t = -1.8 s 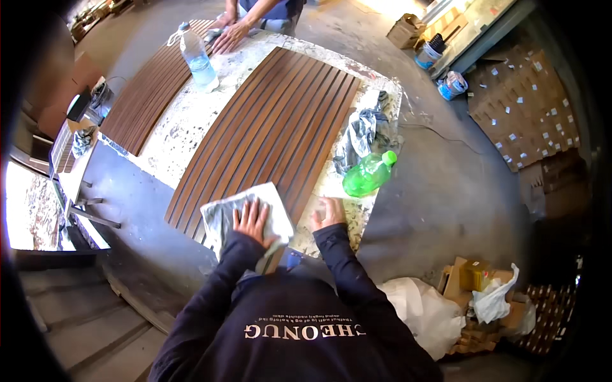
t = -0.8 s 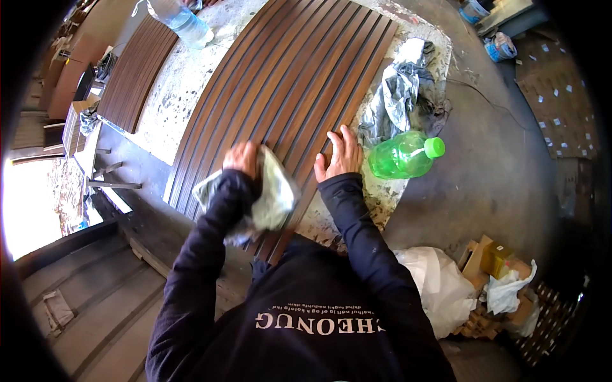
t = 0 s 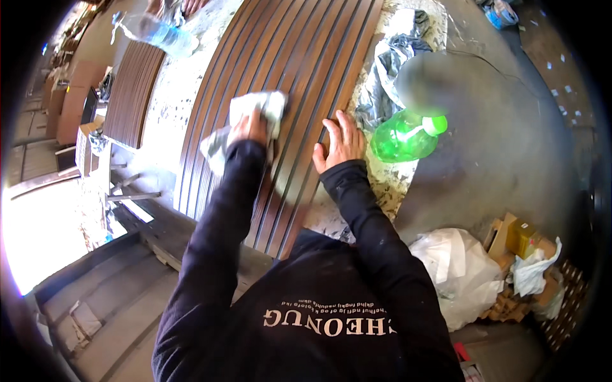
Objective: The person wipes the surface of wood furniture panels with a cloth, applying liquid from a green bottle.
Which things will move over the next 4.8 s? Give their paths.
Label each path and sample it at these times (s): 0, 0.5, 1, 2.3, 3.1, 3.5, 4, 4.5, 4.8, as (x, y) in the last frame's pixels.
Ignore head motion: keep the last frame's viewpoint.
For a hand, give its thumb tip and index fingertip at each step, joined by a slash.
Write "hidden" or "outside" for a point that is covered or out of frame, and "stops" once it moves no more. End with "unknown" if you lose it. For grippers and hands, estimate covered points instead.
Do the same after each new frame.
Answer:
white-grey wiping cloth: (247, 129) (257, 96) (249, 87) (271, 208) (338, 26) (352, 13) (312, 116) (278, 219) (276, 208)
left hand: (260, 123)/(255, 115) (276, 83)/(270, 77) (265, 71)/(261, 70) (278, 208)/(282, 194) (358, 23)/(357, 21) (374, 14)/(377, 12) (340, 116)/(337, 109) (302, 217)/(298, 205) (299, 208)/(294, 199)
right hand: (321, 146)/(328, 121) (317, 149)/(324, 123) (319, 150)/(327, 124) (329, 147)/(343, 117) (337, 169)/(340, 139) (333, 160)/(350, 130) (325, 152)/(347, 119) (328, 147)/(340, 118) (319, 150)/(328, 124)

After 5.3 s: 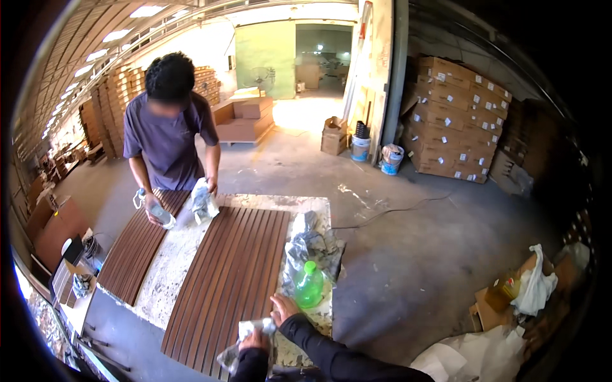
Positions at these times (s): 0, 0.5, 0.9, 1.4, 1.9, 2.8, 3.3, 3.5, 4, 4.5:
white-grey wiping cloth: (247, 343) (246, 345) (245, 346) (249, 351) outside (184, 360) (189, 354) (220, 365) (177, 350) (187, 347)
left hand: (264, 336)/(260, 332) (260, 336)/(256, 334) (259, 343)/(254, 340) (265, 344)/(261, 343) outside (181, 347)/(180, 345) (197, 342)/(204, 342) (227, 359)/(231, 358) (190, 357)/(189, 350) (196, 349)/(197, 342)
right hand: (273, 313)/(273, 296) (270, 312)/(270, 296) (268, 312)/(268, 296) (275, 313)/(273, 298) (272, 312)/(269, 296) (271, 312)/(270, 294) (288, 307)/(285, 291) (287, 316)/(289, 298) (285, 380)/(295, 375) (300, 380)/(312, 374)

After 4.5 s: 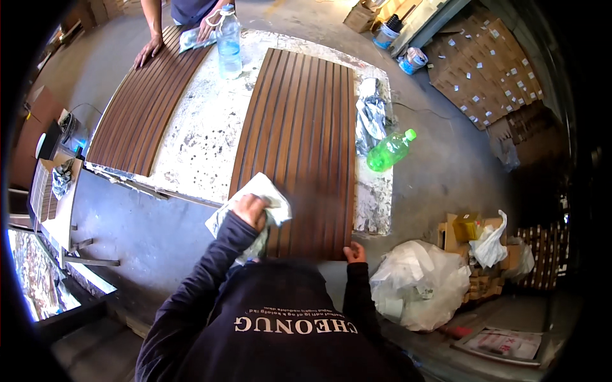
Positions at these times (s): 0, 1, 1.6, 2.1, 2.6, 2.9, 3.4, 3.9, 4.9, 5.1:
white-grey wiping cloth: (250, 215) (262, 177) (282, 159) (290, 94) (291, 71) (290, 117) (263, 78) (258, 68) (275, 68) (305, 91)
left hand: (262, 215)/(265, 205) (276, 199)/(282, 176) (294, 183)/(302, 159) (307, 105)/(307, 91) (305, 83)/(311, 69) (302, 141)/(312, 122) (281, 80)/(275, 64) (273, 65)/(268, 51) (290, 73)/(292, 58) (314, 108)/(328, 91)
right hand: (344, 248)/(351, 242) (328, 127)/(333, 122) (332, 118)/(334, 118) (333, 112)/(333, 114) (332, 115)/(334, 115) (333, 118)/(335, 117) (333, 117)/(336, 115) (328, 119)/(332, 116) (331, 115)/(334, 113) (336, 114)/(338, 112)

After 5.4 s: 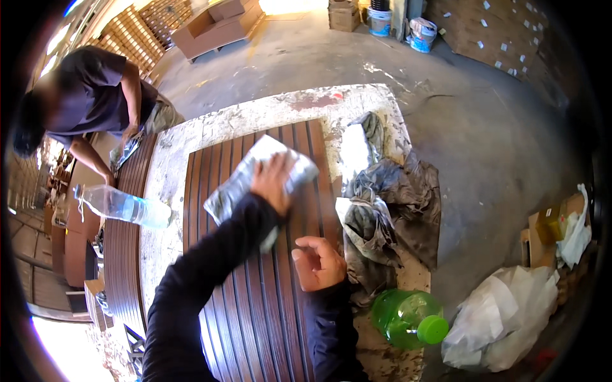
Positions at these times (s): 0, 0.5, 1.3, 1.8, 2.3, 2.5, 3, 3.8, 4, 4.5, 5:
white-grey wiping cloth: (261, 181) (291, 167) (218, 187) (228, 365) (227, 330) (227, 357) (233, 356) (216, 341) (222, 306) (225, 356) outside
left hand: (293, 190)/(294, 157) (331, 178)/(330, 145) (245, 173)/(228, 156) (265, 365)/(242, 347) (258, 333)/(237, 313) (257, 362)/(237, 347) (260, 365)/(244, 346) (242, 344)/(225, 325) (240, 295)/(218, 276) (246, 347)/(221, 333) outside/(265, 379)
right hand: (294, 250)/(302, 242) (306, 245)/(313, 245) (314, 236)/(321, 241) (285, 237)/(296, 230) (333, 368)/(356, 355) (337, 366)/(360, 349) (346, 376)/(370, 358) (335, 377)/(357, 362) (335, 380)/(359, 363) (347, 375)/(360, 350) (354, 344)/(348, 326)

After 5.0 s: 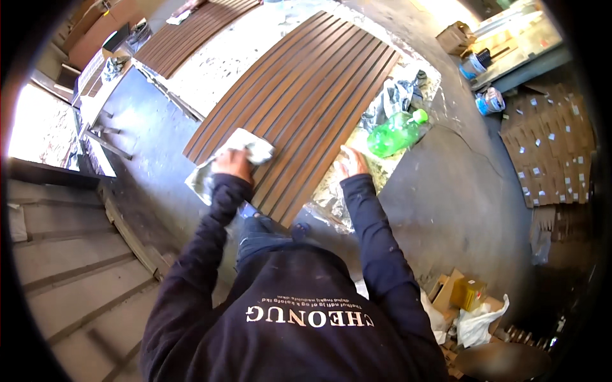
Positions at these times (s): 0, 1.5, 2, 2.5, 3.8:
white-grey wiping cloth: (229, 164) (300, 157) (247, 186) (318, 78) (283, 202)
left hand: (246, 168)/(246, 154) (303, 159)/(304, 154) (246, 190)/(244, 183) (329, 79)/(327, 74) (286, 198)/(280, 195)
right hand: (335, 164)/(344, 146) (338, 151)/(348, 132) (320, 152)/(347, 132) (323, 161)/(349, 137) (351, 226)/(355, 238)

